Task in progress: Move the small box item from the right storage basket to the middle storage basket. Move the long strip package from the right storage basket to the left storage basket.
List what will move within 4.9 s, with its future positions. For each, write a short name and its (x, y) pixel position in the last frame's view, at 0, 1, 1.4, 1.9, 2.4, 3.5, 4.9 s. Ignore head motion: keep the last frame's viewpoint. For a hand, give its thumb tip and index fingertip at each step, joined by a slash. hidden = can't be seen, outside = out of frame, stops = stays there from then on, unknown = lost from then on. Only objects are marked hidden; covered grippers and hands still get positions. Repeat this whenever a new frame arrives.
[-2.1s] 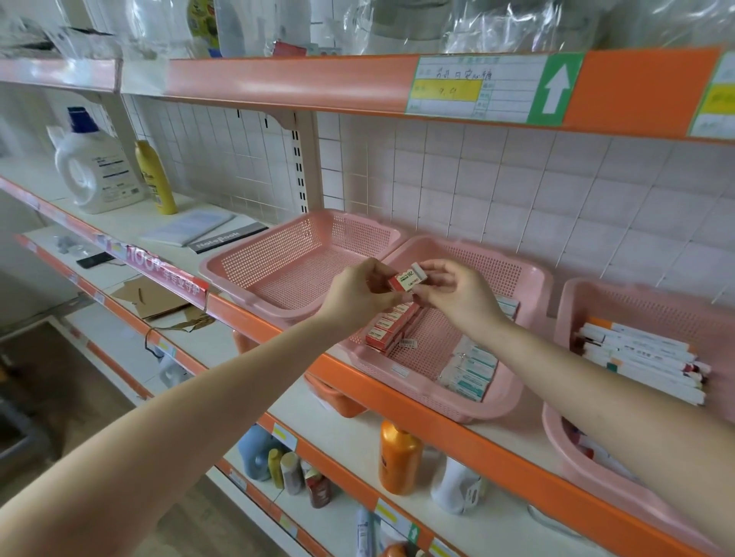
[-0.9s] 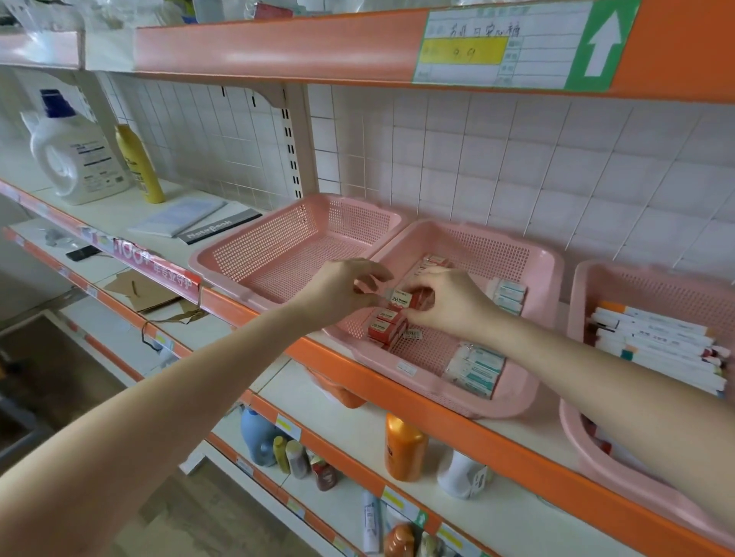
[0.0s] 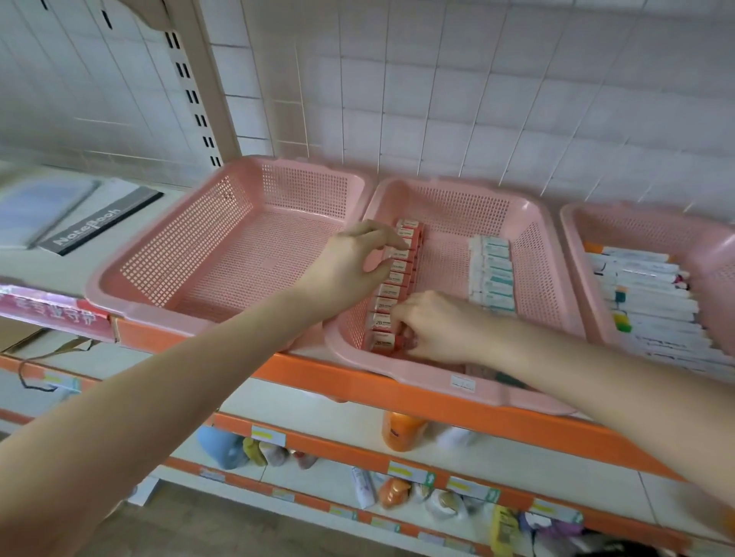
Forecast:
light blue strip package: hidden hidden hidden outside outside outside (560, 162)
lavender strip package: hidden hidden hidden hidden outside outside (613, 226)
left hand: (382, 262)/(401, 247) (582, 272)/(605, 265) outside outside outside outside (496, 161)/(506, 166)
right hand: (397, 342)/(394, 333) (702, 276)/(693, 263) outside outside outside outside (660, 239)/(645, 238)

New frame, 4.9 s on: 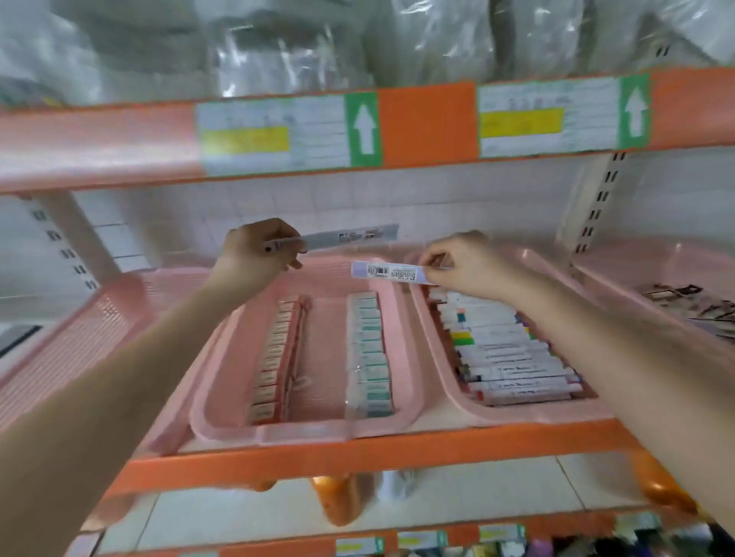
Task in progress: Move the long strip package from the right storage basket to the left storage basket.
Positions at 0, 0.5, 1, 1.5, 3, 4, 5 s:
light blue strip package: (333, 239) outside (35, 359) (115, 380) (137, 381) (143, 346) (169, 335)
lavender strip package: (396, 272) (18, 348) (57, 289) (88, 311) (104, 321) (69, 324) (69, 324)
left hand: (296, 246)/(301, 249) outside outside/(1, 357) (109, 373)/(116, 370) (135, 384)/(145, 369) (110, 356)/(117, 343) (132, 382)/(144, 348)
right hand: (426, 274)/(420, 276) (134, 330)/(124, 321) (142, 277)/(132, 277) (162, 298)/(157, 299) (175, 318)/(171, 312) (138, 348)/(143, 353) (177, 342)/(178, 332)

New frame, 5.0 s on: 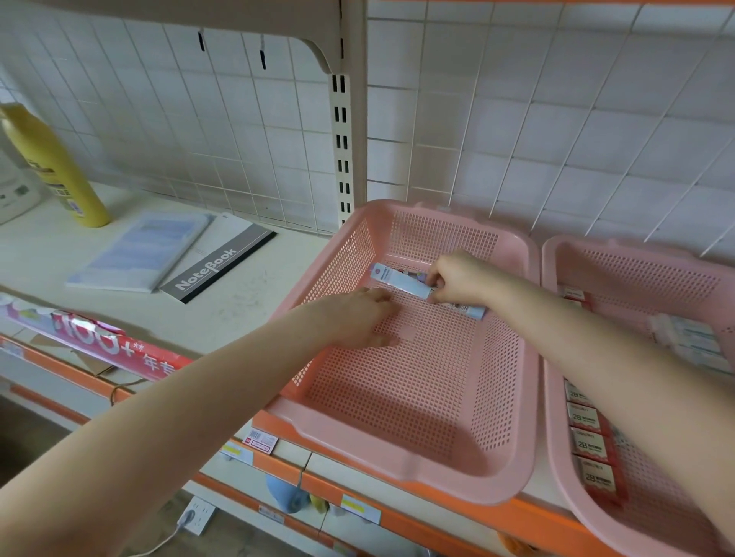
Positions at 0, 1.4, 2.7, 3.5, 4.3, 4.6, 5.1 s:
left hand: (397, 339)/(401, 298) (413, 318)/(394, 279) unknown
right hand: (428, 300)/(425, 287) (454, 243)/(439, 241) unknown

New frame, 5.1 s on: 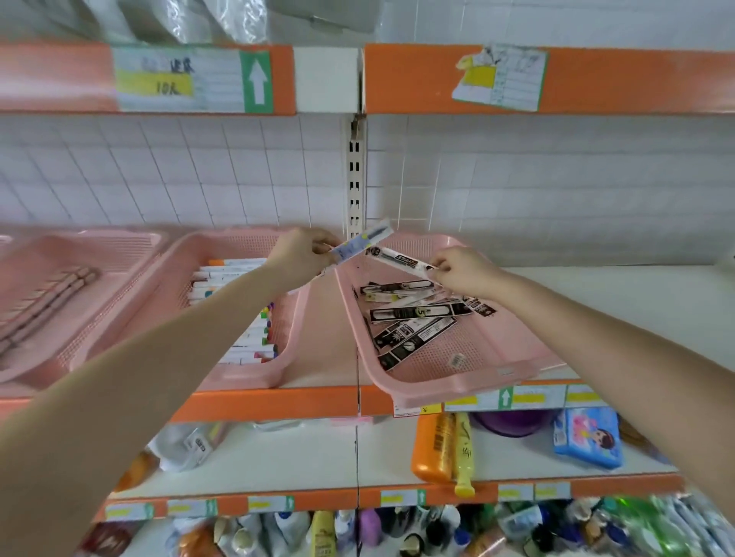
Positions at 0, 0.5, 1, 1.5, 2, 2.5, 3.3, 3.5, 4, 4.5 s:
blue strip package with yellow mark: (361, 241) (1, 269) outside outside outside outside outside outside stops
white strip package with black print: (404, 261) (183, 263) outside outside outside outside outside outside outside outside
left hand: (337, 252)/(341, 249) (49, 281)/(61, 274) outside outside outside outside outside outside outside outside
right hand: (425, 273)/(424, 273) (219, 270)/(214, 274) outside outside outside outside outside outside outside outside

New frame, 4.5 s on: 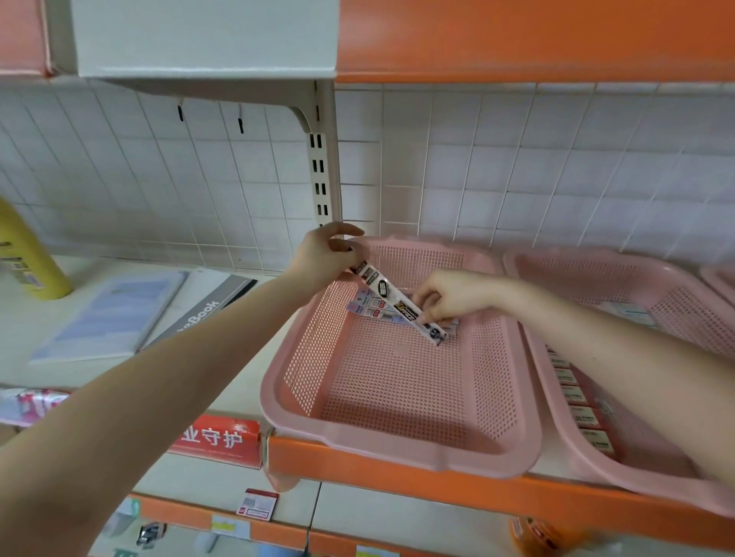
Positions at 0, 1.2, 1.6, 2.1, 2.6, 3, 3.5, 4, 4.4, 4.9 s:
left hand: (362, 257)/(364, 240) (712, 334)/outside outside outside outside outside outside outside outside outside
right hand: (416, 322)/(408, 320) outside outside outside outside outside outside outside outside outside

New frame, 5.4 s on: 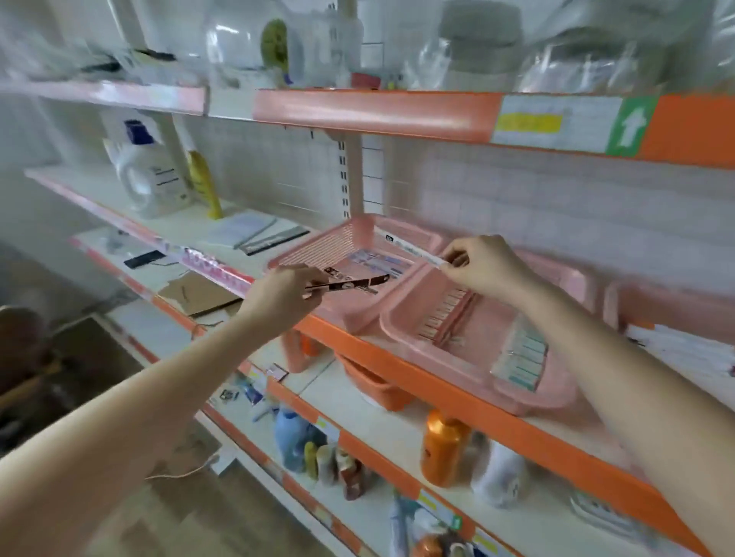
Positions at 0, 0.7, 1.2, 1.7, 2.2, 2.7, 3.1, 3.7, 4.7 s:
black strip package marked 5: (348, 284) (349, 270) (334, 299) (334, 299) (334, 299) (334, 299) (334, 299) (336, 298) (357, 244)
white strip package with black print: (413, 249) (367, 233) (364, 254) (341, 246) (332, 229) (348, 272) (355, 286) (346, 283) (338, 277)
left hand: (319, 289)/(327, 280) (325, 265)/(330, 263) (340, 273)/(337, 274) (342, 244)/(345, 246) (335, 233)/(327, 227) (330, 265)/(349, 251) (334, 276)/(340, 276) (332, 279)/(340, 269) (339, 244)/(338, 244)
right hand: (443, 267)/(441, 265) (384, 237)/(386, 236) (376, 252)/(373, 254) (353, 241)/(345, 234) (335, 258)/(338, 258) (358, 286)/(358, 280) (354, 281)/(346, 275) (349, 301)/(352, 296) (360, 236)/(355, 235)

